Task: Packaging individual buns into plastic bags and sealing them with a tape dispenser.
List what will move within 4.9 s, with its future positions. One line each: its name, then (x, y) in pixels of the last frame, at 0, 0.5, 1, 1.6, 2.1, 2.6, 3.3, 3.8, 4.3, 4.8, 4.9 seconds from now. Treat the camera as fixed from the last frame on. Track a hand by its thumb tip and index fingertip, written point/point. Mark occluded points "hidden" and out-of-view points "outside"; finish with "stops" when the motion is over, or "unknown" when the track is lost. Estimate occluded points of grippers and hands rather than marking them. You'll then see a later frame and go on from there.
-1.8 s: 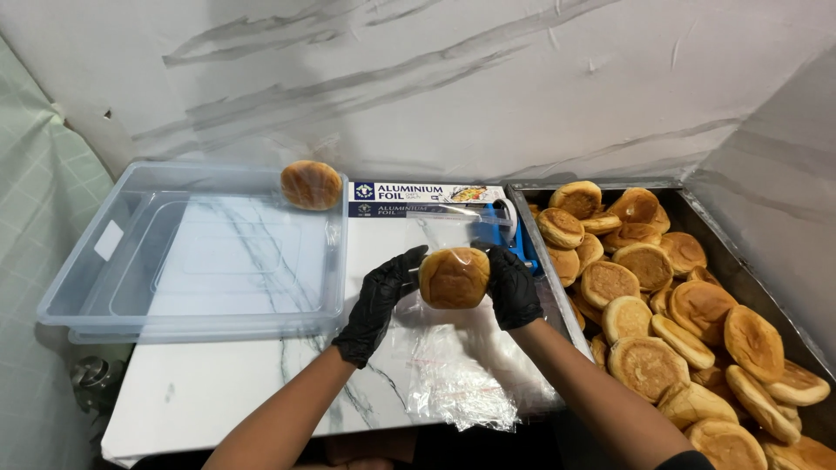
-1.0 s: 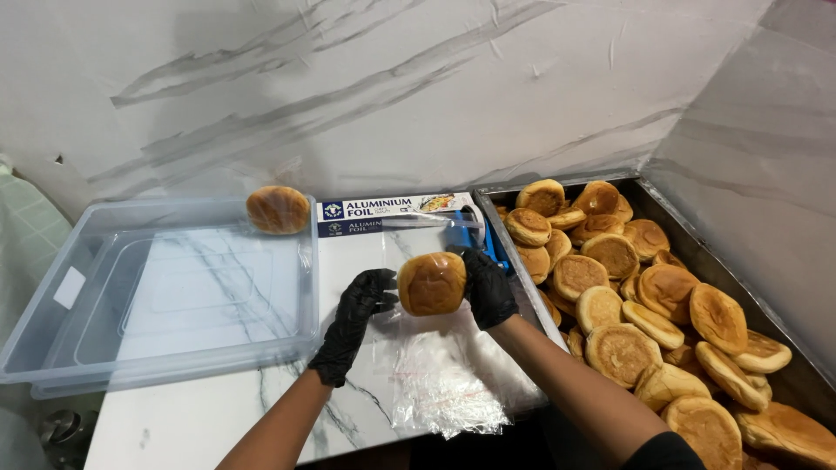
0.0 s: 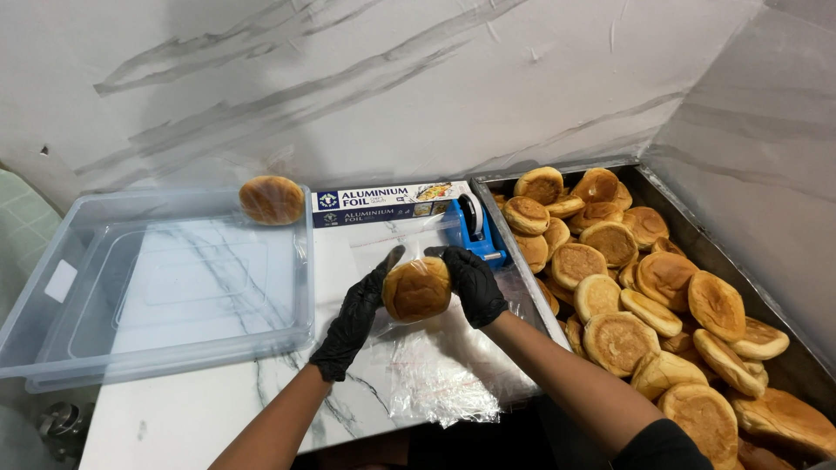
bun in clear plastic bag: (417, 290) (415, 290) (416, 286) (436, 272) (443, 266) (426, 284) (237, 210) (265, 218) (266, 215) (270, 209) (269, 208)
left hand: (404, 269)/(408, 251) (394, 251)/(398, 239) (364, 265)/(382, 241) (415, 305)/(426, 314) (396, 289)/(403, 299) (429, 308)/(414, 271) (229, 228)/(217, 204) (260, 226)/(252, 213) (222, 231)/(199, 220) (281, 248)/(283, 231) (282, 247)/(282, 232)
right hand: (450, 244)/(446, 237) (451, 245)/(446, 238) (450, 245)/(445, 238) (455, 237)/(449, 230) (459, 231)/(453, 225) (446, 241)/(439, 236) (469, 221)/(431, 238) (448, 229)/(418, 248) (438, 237)/(413, 256) (430, 250)/(410, 268) (427, 253)/(410, 269)

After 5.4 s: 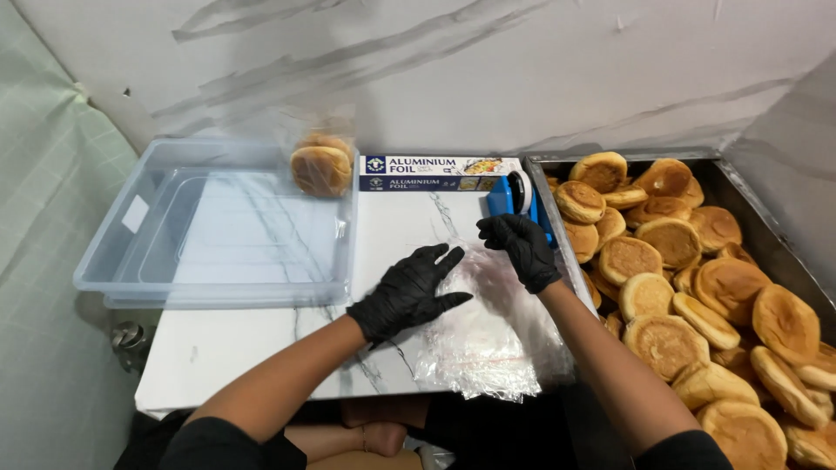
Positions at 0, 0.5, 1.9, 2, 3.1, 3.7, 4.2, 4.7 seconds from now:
clear plastic bag: hidden hidden (479, 206) (461, 210) (436, 218) (450, 246) (449, 243) (436, 236)
left hand: (469, 299)/(463, 253) (454, 276)/(461, 245) (439, 250)/(432, 225) (437, 245)/(431, 224) (409, 228)/(417, 247) (406, 241)/(362, 190) (420, 239)/(412, 208) (417, 266)/(422, 213)
right hand: (493, 217)/(480, 222) (468, 241)/(473, 217) (492, 214)/(496, 199) (485, 217)/(490, 196) (440, 291)/(454, 213) (509, 220)/(498, 212) (493, 223)/(507, 197) (445, 256)/(461, 205)

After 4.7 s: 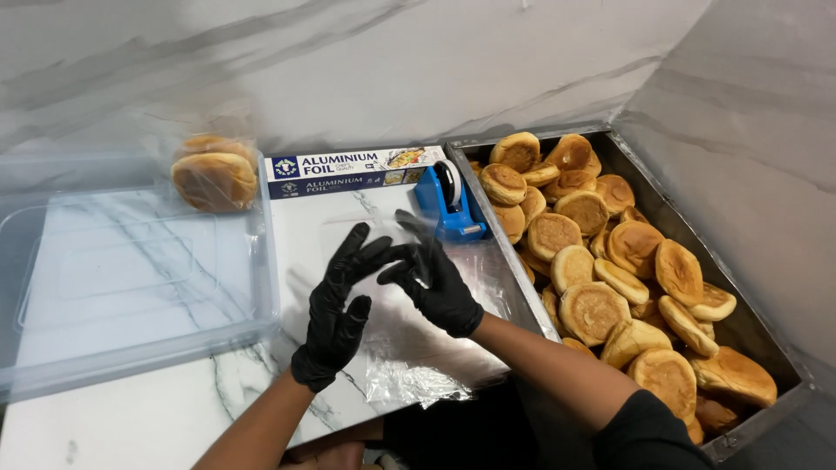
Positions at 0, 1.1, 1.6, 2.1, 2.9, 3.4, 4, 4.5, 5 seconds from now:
clear plastic bag: (379, 251) (385, 275) (391, 283) (391, 286) (388, 286) (387, 247) (403, 208) (380, 263) (383, 284)
left hand: (365, 292)/(359, 227) (369, 260)/(374, 253) (364, 251)/(369, 254) (338, 239)/(362, 265) (347, 244)/(359, 256) (362, 249)/(339, 204) (361, 245)/(372, 249) (269, 225)/(350, 216) (349, 255)/(351, 241)
right hand: (391, 269)/(401, 212) (402, 252)/(400, 249) (416, 250)/(415, 250) (414, 241)/(424, 255) (400, 256)/(400, 263) (420, 225)/(418, 228) (452, 201)/(445, 206) (416, 234)/(412, 238) (426, 233)/(422, 244)

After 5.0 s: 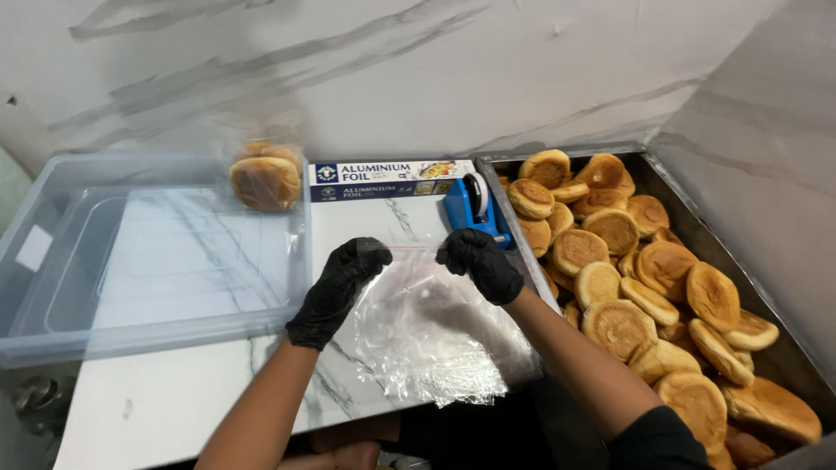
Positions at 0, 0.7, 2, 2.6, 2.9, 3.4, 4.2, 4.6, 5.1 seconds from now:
clear plastic bag: (408, 285) (428, 302) (429, 302) (432, 295) (431, 297) (417, 307) (413, 307) (394, 267) (388, 303)
round golden bun: (611, 231) (611, 231) (619, 250) (590, 213) (495, 206) (431, 250) (432, 288) (400, 253) (399, 291)
left hand: (378, 256)/(381, 243) (404, 274)/(403, 280) (403, 277)/(405, 283) (403, 271)/(406, 271) (411, 292)/(417, 295) (415, 282)/(415, 277) (401, 266)/(403, 270) (369, 240)/(373, 240) (362, 237)/(368, 253)
right hand: (451, 240)/(446, 250) (574, 183)/(579, 175) (581, 212)/(595, 223) (575, 213)/(600, 192) (506, 194)/(512, 181) (445, 258)/(444, 214) (438, 288)/(425, 258) (392, 243)/(378, 193) (392, 267)/(376, 257)

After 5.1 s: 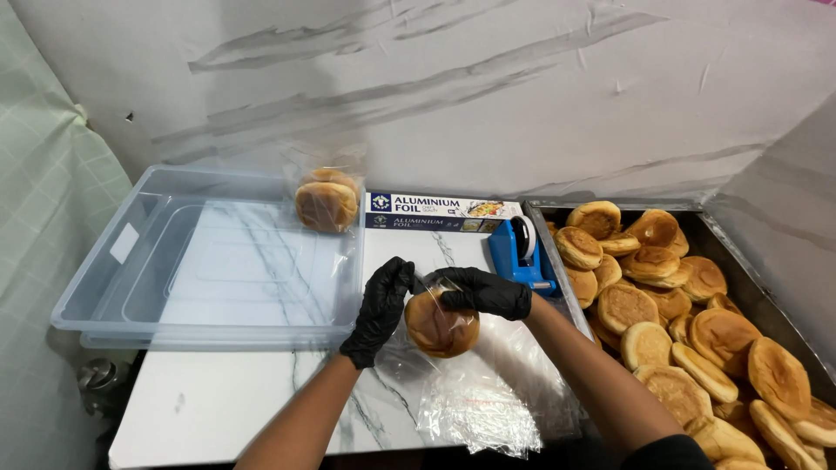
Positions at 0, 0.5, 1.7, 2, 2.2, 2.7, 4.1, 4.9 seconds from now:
clear plastic bag: (428, 333) (470, 253) (453, 258) (455, 260) (457, 248) (443, 255) (440, 258) (439, 262)
round golden bun: (441, 322) (479, 237) (439, 263) (441, 264) (446, 244) (430, 249) (415, 259) (420, 263)
left hand: (410, 265)/(413, 281) (398, 255)/(415, 240) (433, 274)/(422, 240) (439, 271)/(425, 235) (429, 270)/(419, 235) (430, 271)/(423, 246) (422, 266)/(419, 247) (396, 251)/(407, 245)
right hand: (437, 299)/(423, 286) (490, 220)/(493, 192) (473, 252)/(472, 244) (454, 262)/(470, 272) (468, 253)/(473, 258) (441, 257)/(439, 235) (485, 232)/(467, 233) (474, 244)/(460, 235)

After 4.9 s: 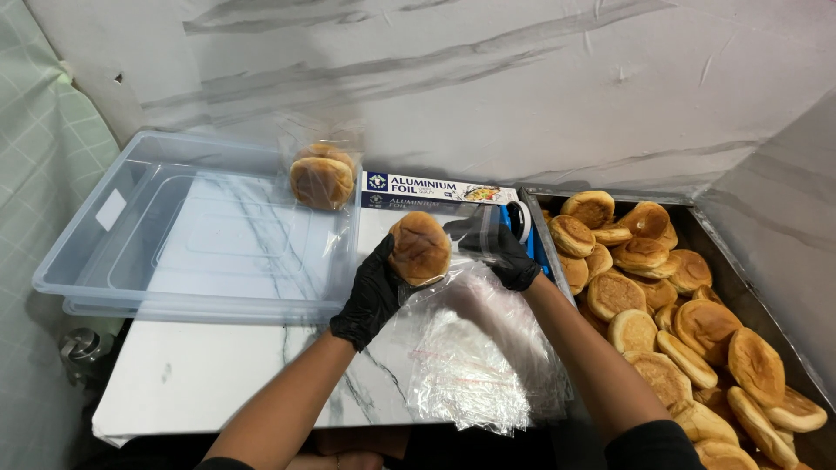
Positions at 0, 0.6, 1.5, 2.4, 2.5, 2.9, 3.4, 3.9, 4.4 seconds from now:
clear plastic bag: (438, 248) (427, 239) (428, 215) (462, 255) (459, 261) (445, 257) (430, 256) (433, 257) (441, 257)
round golden bun: (419, 248) (405, 240) (424, 243) (458, 269) (456, 275) (440, 270) (427, 268) (432, 271) (437, 274)
left hand: (396, 235)/(407, 229) (393, 227)/(396, 218) (410, 241)/(409, 225) (427, 259)/(426, 237) (421, 250)/(430, 237) (414, 239)/(423, 231) (398, 235)/(408, 228) (402, 240)/(412, 230) (411, 242)/(422, 234)
right hand: (473, 232)/(459, 223) (453, 255)/(458, 224) (494, 238)/(493, 232) (484, 239)/(481, 240) (480, 245)/(475, 246) (477, 245)/(476, 244) (449, 309)/(452, 275) (456, 304)/(453, 265) (482, 246)/(477, 243)

